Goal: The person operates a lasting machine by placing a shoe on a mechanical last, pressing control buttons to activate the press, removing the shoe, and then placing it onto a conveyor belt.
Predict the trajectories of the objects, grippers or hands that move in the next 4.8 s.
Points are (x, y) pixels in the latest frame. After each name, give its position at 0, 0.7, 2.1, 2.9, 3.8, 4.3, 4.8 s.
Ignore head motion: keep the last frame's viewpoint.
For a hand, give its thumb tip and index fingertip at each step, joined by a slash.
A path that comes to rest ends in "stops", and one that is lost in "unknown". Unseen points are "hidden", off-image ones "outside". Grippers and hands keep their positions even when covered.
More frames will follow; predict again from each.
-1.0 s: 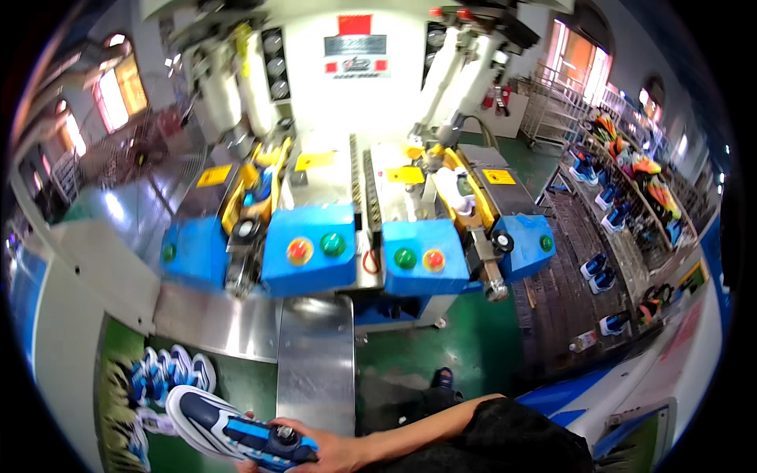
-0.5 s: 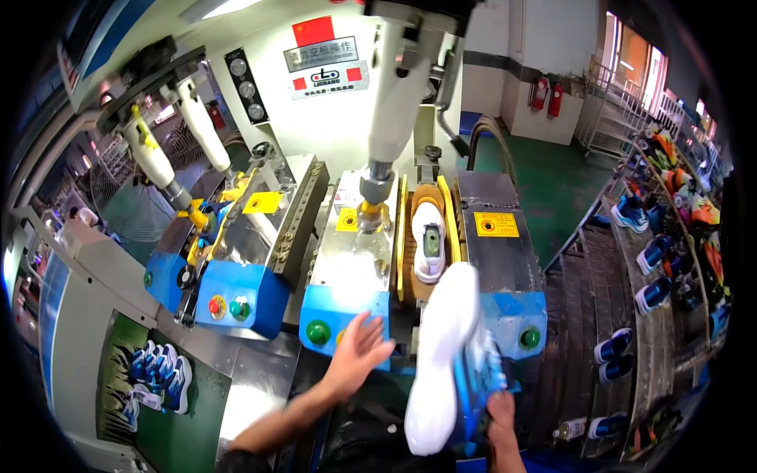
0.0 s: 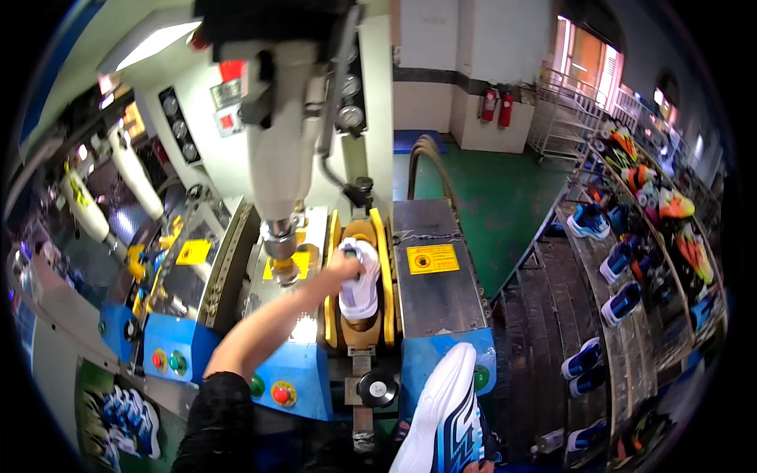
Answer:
navy and blue sneaker: (447, 420) (361, 290) (333, 294) (333, 294) (333, 294) hidden hidden
white and lilac sneaker: (358, 279) outside outside outside hidden hidden hidden
navy and blue sneaker: (144, 428) (144, 428) (144, 428) (144, 428) (144, 428) (144, 428) (157, 444)
left hand: (357, 273)/(350, 258) outside outside outside/(183, 469) outside outside outside
right hand: (478, 456)/(469, 443) (356, 282)/(378, 269) outside outside unknown

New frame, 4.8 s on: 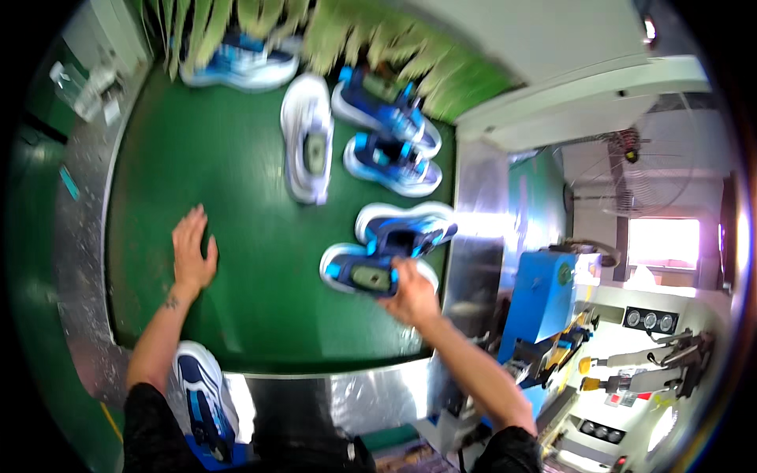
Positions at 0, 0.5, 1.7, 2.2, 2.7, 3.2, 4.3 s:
navy and blue sneaker: (376, 273) outside (552, 437) (580, 334) (576, 334) (591, 360) hidden
navy and blue sneaker: hidden (613, 415) (604, 351) (531, 311) (526, 373) (529, 458) (245, 471)
left hand: (210, 239)/(206, 216) (371, 472)/(374, 427) (591, 324)/(589, 310) (454, 323)/(446, 305) (444, 377)/(435, 353) (445, 456)/(444, 430) (212, 333)/(177, 300)
right hand: (381, 303)/(395, 261) outside (535, 458)/(533, 445) (580, 333)/(581, 340) (580, 322)/(576, 331) (503, 437)/(526, 423) (307, 431)/(308, 407)

